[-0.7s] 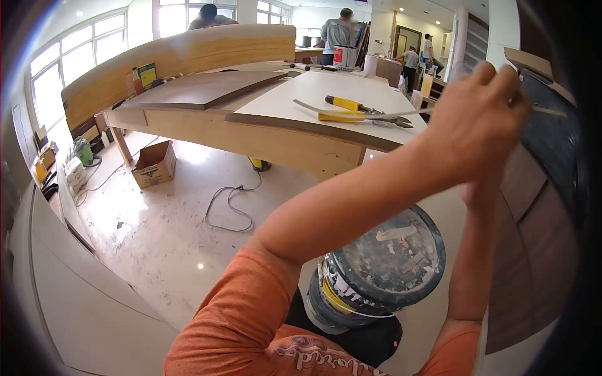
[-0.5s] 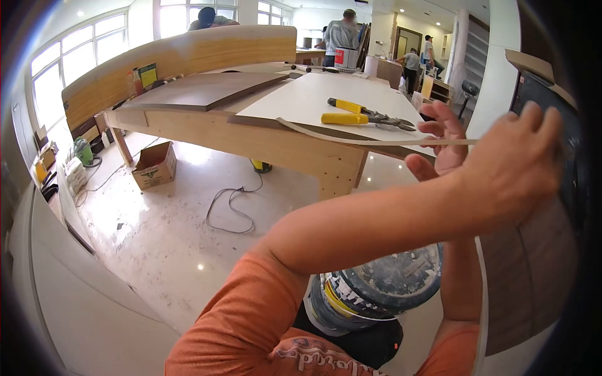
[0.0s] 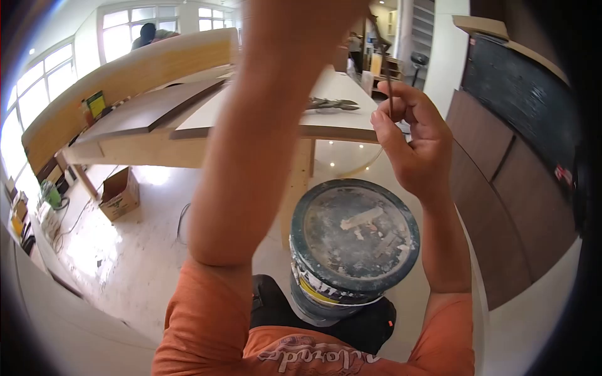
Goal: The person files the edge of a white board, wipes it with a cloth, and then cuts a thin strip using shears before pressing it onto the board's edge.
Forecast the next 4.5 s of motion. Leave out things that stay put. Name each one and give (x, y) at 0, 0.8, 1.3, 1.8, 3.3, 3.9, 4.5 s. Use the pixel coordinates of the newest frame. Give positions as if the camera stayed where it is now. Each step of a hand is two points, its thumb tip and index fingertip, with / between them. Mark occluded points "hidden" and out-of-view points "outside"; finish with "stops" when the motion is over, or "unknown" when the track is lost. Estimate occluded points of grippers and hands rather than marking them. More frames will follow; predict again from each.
thin brown wood-grain edging strip: (388, 71) (295, 174) (281, 180) (268, 179) (366, 164) (375, 149) (373, 142)
right hand: (376, 117)/(378, 89) (386, 180)/(386, 163) (323, 179)/(318, 163) (327, 173)/(319, 159) (390, 168)/(393, 157) (401, 152)/(404, 144) (403, 150)/(406, 144)

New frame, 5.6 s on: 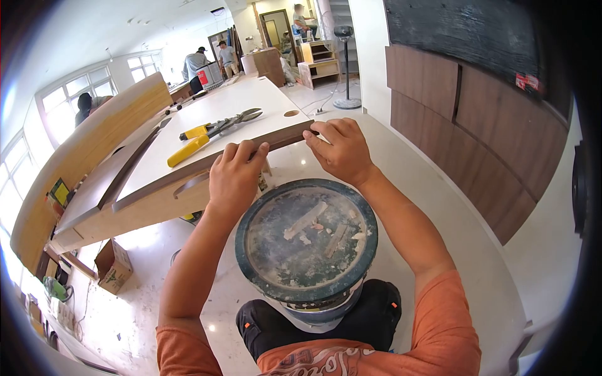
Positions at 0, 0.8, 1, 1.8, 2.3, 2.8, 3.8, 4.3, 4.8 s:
thin brown wood-grain edging strip: (274, 140) (274, 139) (275, 139) (276, 139) (276, 140) (277, 138) (272, 139) (263, 141) (234, 154)
left hand: (255, 165)/(266, 145) (257, 162)/(264, 143) (256, 163)/(265, 143) (255, 161)/(266, 143) (259, 163)/(266, 144) (258, 162)/(265, 144) (256, 161)/(266, 142) (257, 163)/(264, 147) (230, 176)/(227, 160)
right hand: (318, 142)/(308, 135) (312, 139)/(310, 130) (310, 139)/(312, 132) (311, 139)/(312, 131) (312, 140)/(311, 132) (308, 142)/(304, 119) (310, 142)/(302, 132) (289, 153)/(285, 144) (278, 151)/(273, 145)

